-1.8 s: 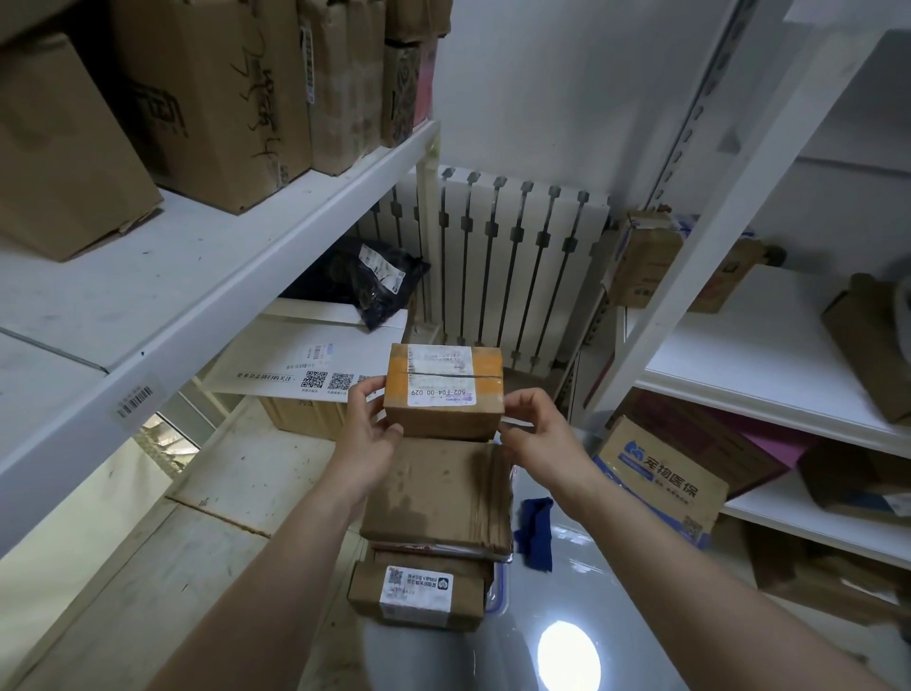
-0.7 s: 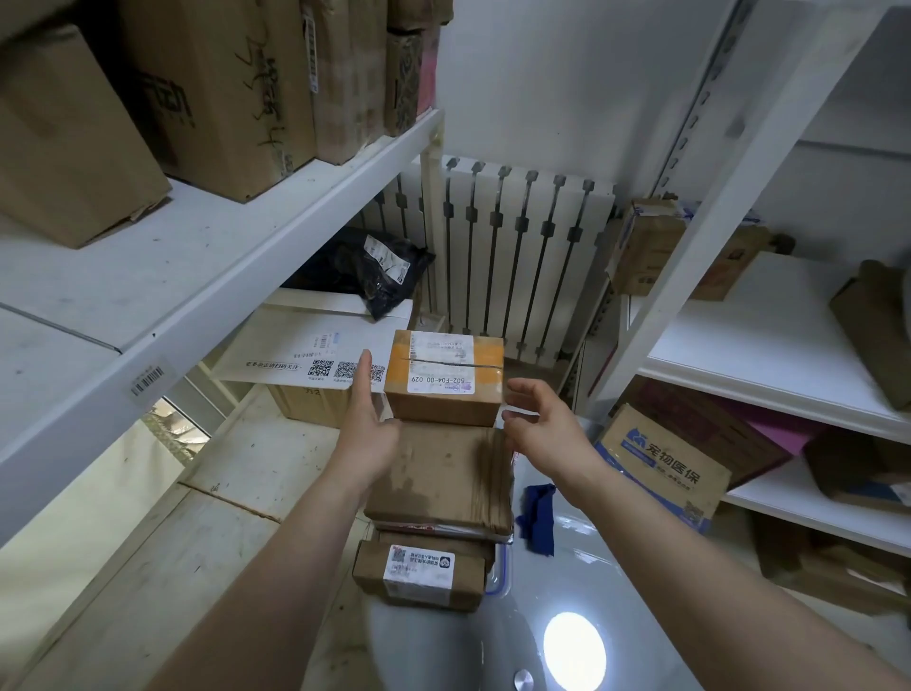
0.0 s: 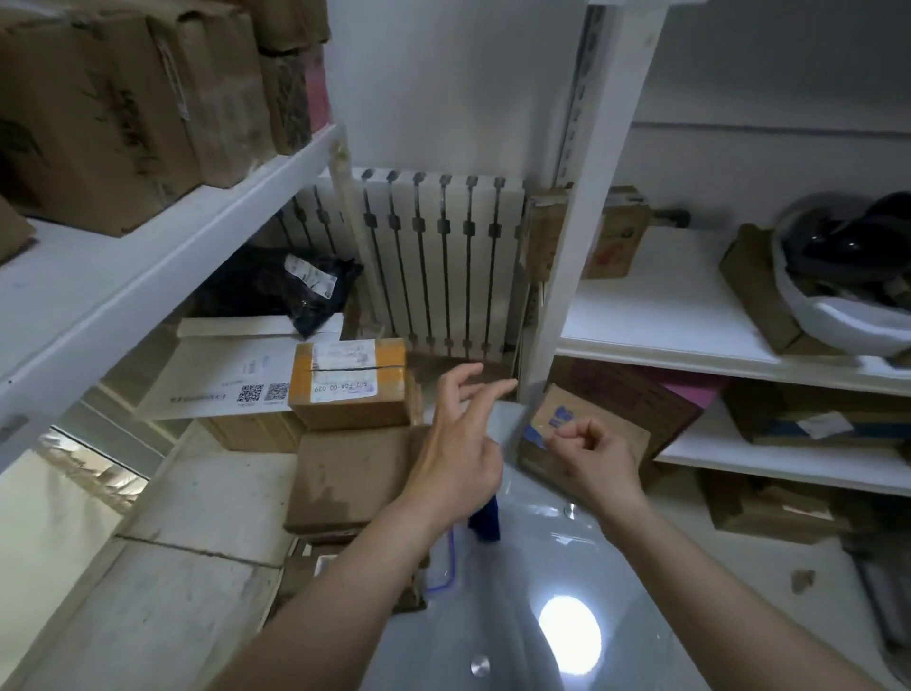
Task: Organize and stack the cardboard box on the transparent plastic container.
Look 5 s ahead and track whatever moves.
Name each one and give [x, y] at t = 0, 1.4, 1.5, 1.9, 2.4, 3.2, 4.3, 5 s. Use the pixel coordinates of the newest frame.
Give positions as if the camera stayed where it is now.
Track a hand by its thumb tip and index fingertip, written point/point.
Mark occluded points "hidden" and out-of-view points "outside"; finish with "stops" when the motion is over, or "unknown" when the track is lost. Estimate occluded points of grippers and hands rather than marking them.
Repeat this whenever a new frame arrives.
cardboard box with blue print: [581, 439] [591, 445] [592, 444] [615, 405] [631, 373] [608, 369] [588, 406] [611, 417]
left hand: [487, 437]/[512, 379] [554, 446]/[547, 435] [555, 440]/[551, 428] [573, 383]/[551, 349] [518, 390]/[519, 401] [509, 449]/[490, 395] [620, 494]/[564, 386] [587, 489]/[626, 475]
right hand: [544, 440]/[555, 441] [623, 475]/[632, 453] [627, 471]/[634, 452] [682, 401]/[668, 411] [808, 397]/[735, 405] [804, 384]/[707, 384] [667, 424]/[668, 421] [732, 386]/[680, 412]

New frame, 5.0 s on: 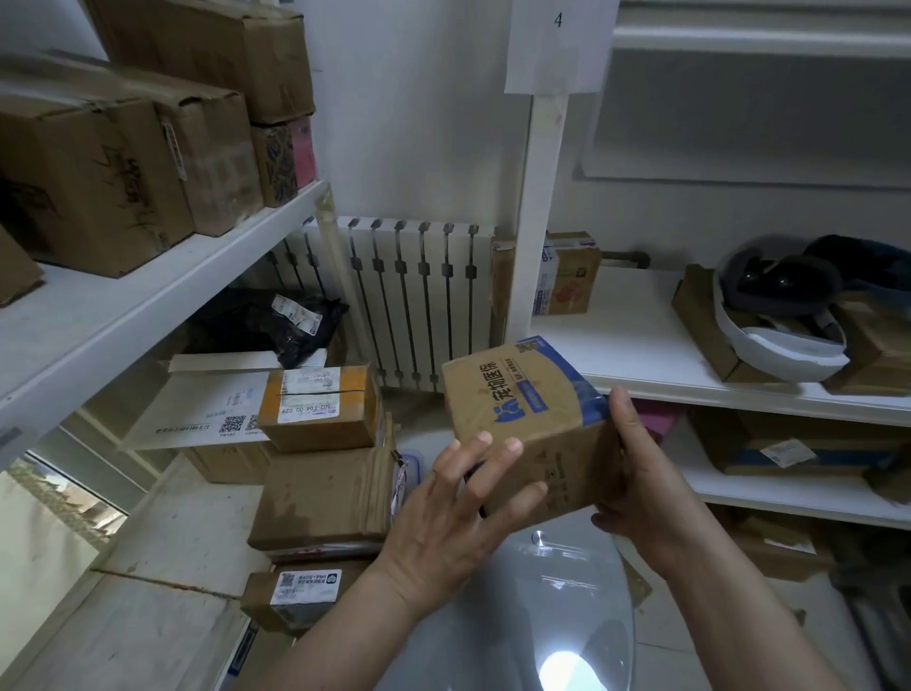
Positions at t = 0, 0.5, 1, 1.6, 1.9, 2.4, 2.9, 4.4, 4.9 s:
cardboard box with blue print: [530, 427] [536, 421] [547, 460] [548, 437] [548, 459] [557, 465] [545, 462] [441, 468] [320, 510]
left hand: [506, 491]/[536, 476] [482, 409]/[427, 385] [521, 519]/[473, 413] [514, 520]/[467, 412] [536, 501]/[488, 389] [574, 525]/[557, 392] [562, 518]/[582, 396] [333, 423]/[329, 408] [199, 479]/[214, 467]
right hand: [615, 395]/[585, 421] [618, 457]/[577, 431] [613, 467]/[585, 405] [610, 480]/[591, 395] [617, 437]/[613, 380] [603, 455]/[598, 383] [605, 451]/[616, 404] [545, 430]/[507, 456] [417, 467]/[397, 489]

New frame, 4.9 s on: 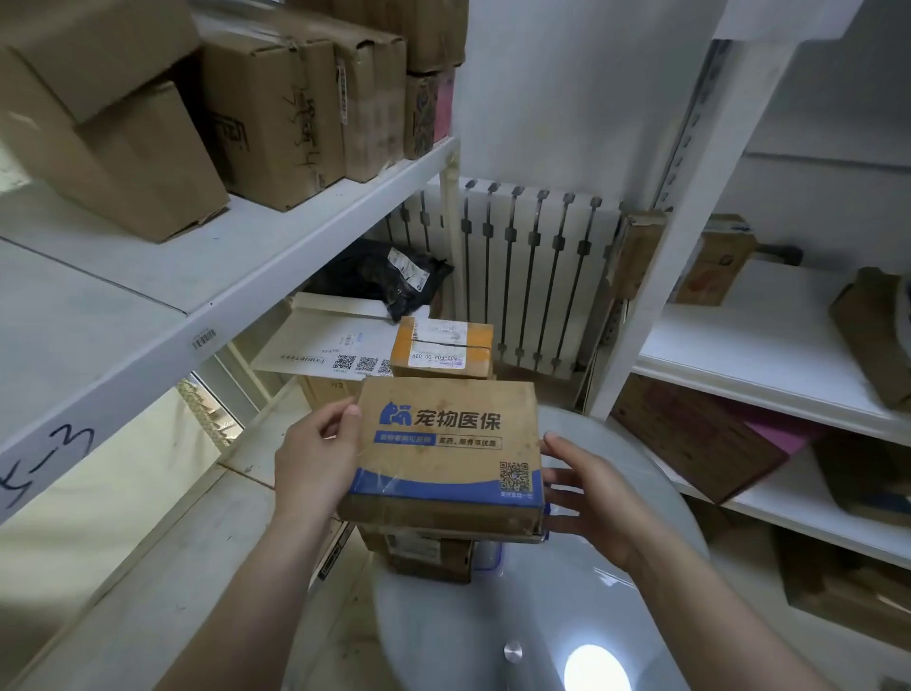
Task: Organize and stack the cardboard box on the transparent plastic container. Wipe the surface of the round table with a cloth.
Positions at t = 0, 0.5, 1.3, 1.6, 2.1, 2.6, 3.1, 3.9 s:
cardboard box with blue print: [446, 453] [432, 444] [435, 439] [435, 439] [418, 438] stops
blue cloth: [535, 512] [535, 512] [535, 512] [535, 512] [535, 512] [535, 512] [535, 512] [639, 556]
left hand: [352, 402]/[364, 394] [341, 383]/[356, 376] [346, 380]/[352, 371] [351, 380]/[352, 367] [451, 372]/[427, 324] [636, 580]/[647, 552] [562, 570]/[561, 535] [552, 563]/[553, 537]
right hand: [547, 432]/[522, 449] [518, 435]/[501, 449] [517, 429]/[498, 437] [520, 427]/[499, 437] [582, 418]/[572, 432] [679, 522]/[714, 549] [574, 526]/[558, 511] [651, 554]/[660, 548]

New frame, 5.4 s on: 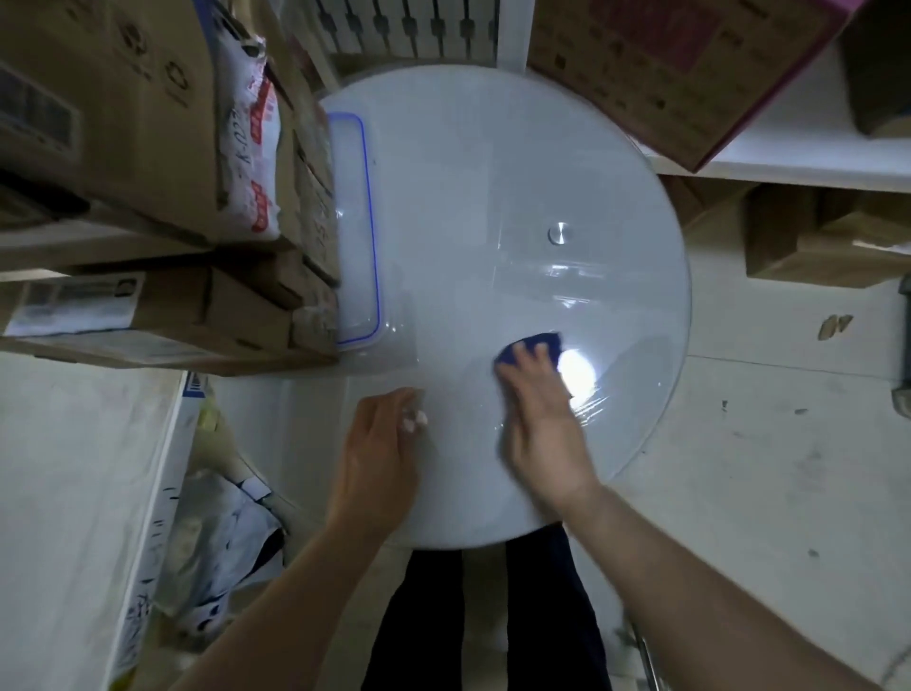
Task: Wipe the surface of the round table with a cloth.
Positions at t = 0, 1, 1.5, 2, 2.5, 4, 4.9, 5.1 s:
blue cloth: [531, 356] [468, 468] [428, 468] [580, 418] [621, 307] [608, 197] [411, 461] [321, 451]
left hand: [403, 420]/[415, 393] [337, 474]/[358, 414] [354, 470]/[378, 420] [366, 462]/[395, 405] [402, 417]/[418, 370] [450, 375]/[468, 329] [324, 470]/[341, 422] [282, 487]/[283, 435]
right hand: [529, 417]/[509, 371] [499, 529]/[448, 496] [443, 523]/[401, 485] [572, 440]/[602, 399] [559, 324]/[584, 284] [582, 226]/[577, 187] [361, 516]/[378, 461] [308, 519]/[282, 475]

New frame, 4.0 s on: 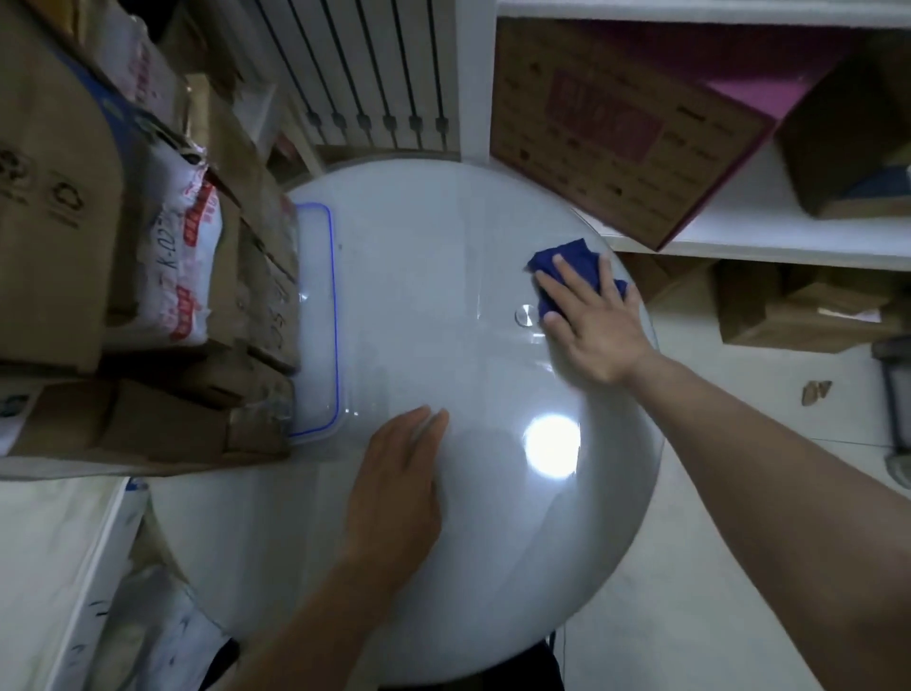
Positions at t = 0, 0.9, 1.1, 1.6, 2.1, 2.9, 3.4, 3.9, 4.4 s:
blue cloth: [572, 279] [363, 579] [261, 567] [354, 541] [214, 569] [591, 322] [538, 268] [401, 182] [462, 187]
left hand: [412, 471]/[432, 417] [262, 592]/[289, 528] [215, 612]/[221, 546] [184, 622]/[204, 551] [154, 650]/[168, 574] [441, 439]/[423, 369] [475, 429]/[415, 325] [467, 418]/[417, 317] [466, 422]/[419, 323]
right hand: [546, 309]/[541, 271] [307, 646]/[331, 572] [246, 649]/[219, 592] [300, 606]/[333, 538] [231, 630]/[179, 594] [551, 356]/[573, 312] [509, 304]/[517, 262] [386, 224]/[381, 186] [440, 221]/[440, 184]

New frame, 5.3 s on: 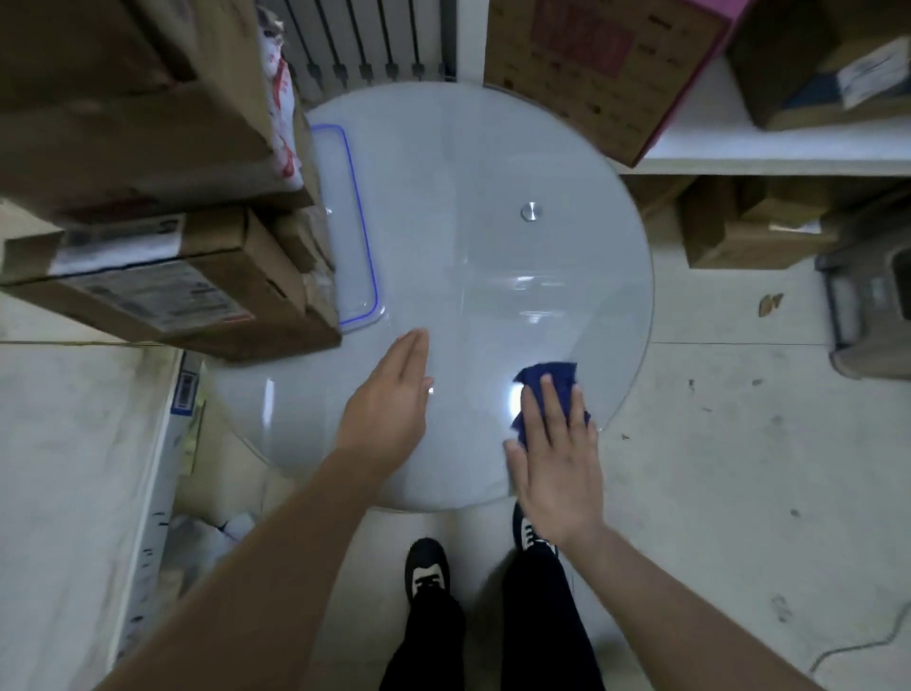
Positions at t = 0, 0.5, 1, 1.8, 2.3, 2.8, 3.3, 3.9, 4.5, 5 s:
blue cloth: [548, 398] [454, 417] [331, 407] [600, 345] [621, 169] [605, 251] [486, 343] [529, 270] [559, 220] [473, 236]
left hand: [424, 377]/[420, 330] [303, 439]/[313, 373] [243, 488]/[237, 423] [418, 388]/[442, 329] [485, 298]/[499, 237] [482, 306]/[502, 243] [450, 347]/[467, 284] [436, 297]/[456, 241] [457, 262]/[463, 207] [441, 225]/[447, 232]
right hand: [514, 441]/[528, 397] [462, 475]/[442, 428] [300, 461]/[313, 401] [579, 383]/[580, 343] [605, 200]/[603, 166] [583, 289]/[587, 251] [488, 400]/[453, 338] [544, 290]/[538, 253] [575, 259]/[555, 216] [488, 236]/[469, 219]

